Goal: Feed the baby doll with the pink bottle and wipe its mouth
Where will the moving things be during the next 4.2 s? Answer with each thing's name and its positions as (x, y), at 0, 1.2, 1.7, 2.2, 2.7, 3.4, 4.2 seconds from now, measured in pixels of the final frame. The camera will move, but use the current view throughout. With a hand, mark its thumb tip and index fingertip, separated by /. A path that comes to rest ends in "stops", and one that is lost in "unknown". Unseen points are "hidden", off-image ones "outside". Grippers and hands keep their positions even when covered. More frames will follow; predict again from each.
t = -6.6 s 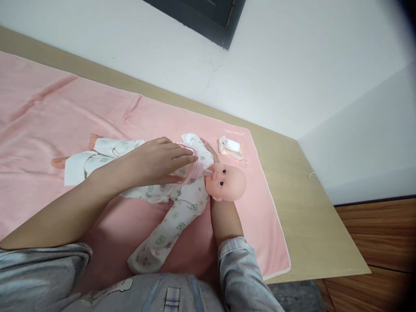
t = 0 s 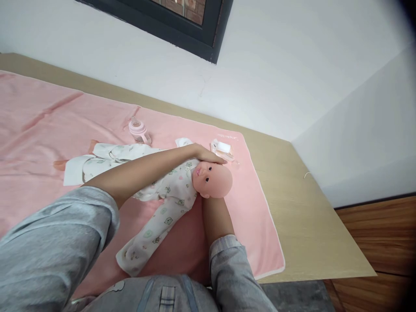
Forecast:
baby doll in white printed pajamas: hidden (169, 185) (164, 176) stops
white wipe: (224, 147) (224, 147) (224, 147) (225, 153) (206, 163) (199, 164) (202, 180)

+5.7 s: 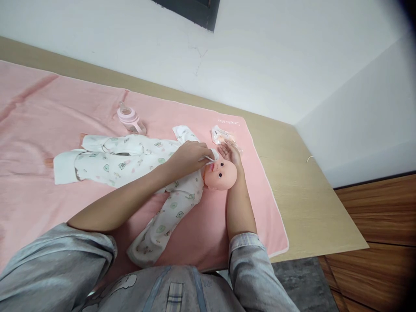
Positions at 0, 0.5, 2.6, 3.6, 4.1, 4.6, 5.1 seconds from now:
white wipe: (211, 159) (211, 160) (207, 163) (213, 158) (214, 159) (211, 156) (200, 138)
left hand: (207, 159)/(212, 162) (209, 161)/(215, 164) (204, 162)/(208, 165) (207, 159)/(214, 164) (208, 162)/(214, 165) (206, 157)/(213, 160) (194, 142)/(200, 145)

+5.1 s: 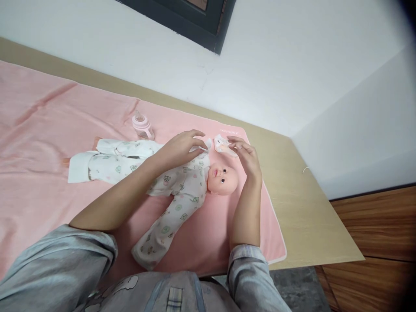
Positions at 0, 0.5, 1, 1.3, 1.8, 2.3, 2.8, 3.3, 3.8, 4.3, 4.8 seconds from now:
pink baby bottle: (143, 127) (143, 127) (143, 127) (143, 127) (143, 127) (143, 126) (139, 118) (172, 121) (198, 145) (200, 139) (208, 142)
white wipe: (206, 146) (207, 153) (232, 148) (228, 141) (227, 143) (227, 143) (227, 143) (227, 143) hidden hidden hidden
clear bottle cap: hidden hidden hidden hidden (238, 160) (239, 160) (242, 159) (243, 135) (217, 135) (211, 124) (217, 127)
left hand: (202, 149)/(207, 152) (199, 147)/(201, 146) (146, 106)/(149, 103) (130, 101)/(128, 99) (137, 121)/(124, 104) (149, 133)/(147, 124) (147, 124)/(138, 109) (176, 128)/(180, 112) (203, 154)/(210, 132) (201, 150)/(206, 120) (207, 154)/(211, 121)
right hand: (236, 146)/(230, 148) (217, 154)/(210, 156) (237, 150)/(234, 143) (230, 148)/(232, 139) (249, 153)/(248, 147) (237, 155)/(242, 151) (239, 160)/(251, 155) (236, 137)/(252, 123) (206, 144)/(225, 116) (218, 143)/(226, 118) (198, 156)/(216, 120)

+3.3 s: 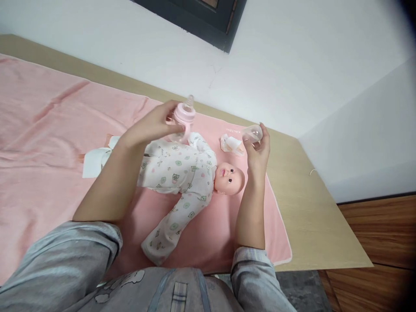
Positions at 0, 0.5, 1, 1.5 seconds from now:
pink baby bottle: (182, 120) (207, 144) (210, 138) (217, 141)
clear bottle cap: (252, 135) (228, 134) (222, 124) (228, 127)
left hand: (185, 127)/(190, 110) (212, 153)/(220, 131) (210, 149)/(216, 119) (217, 154)/(221, 120)
right hand: (245, 137)/(261, 123) (216, 143)/(235, 116) (229, 143)/(236, 118) (209, 155)/(226, 120)

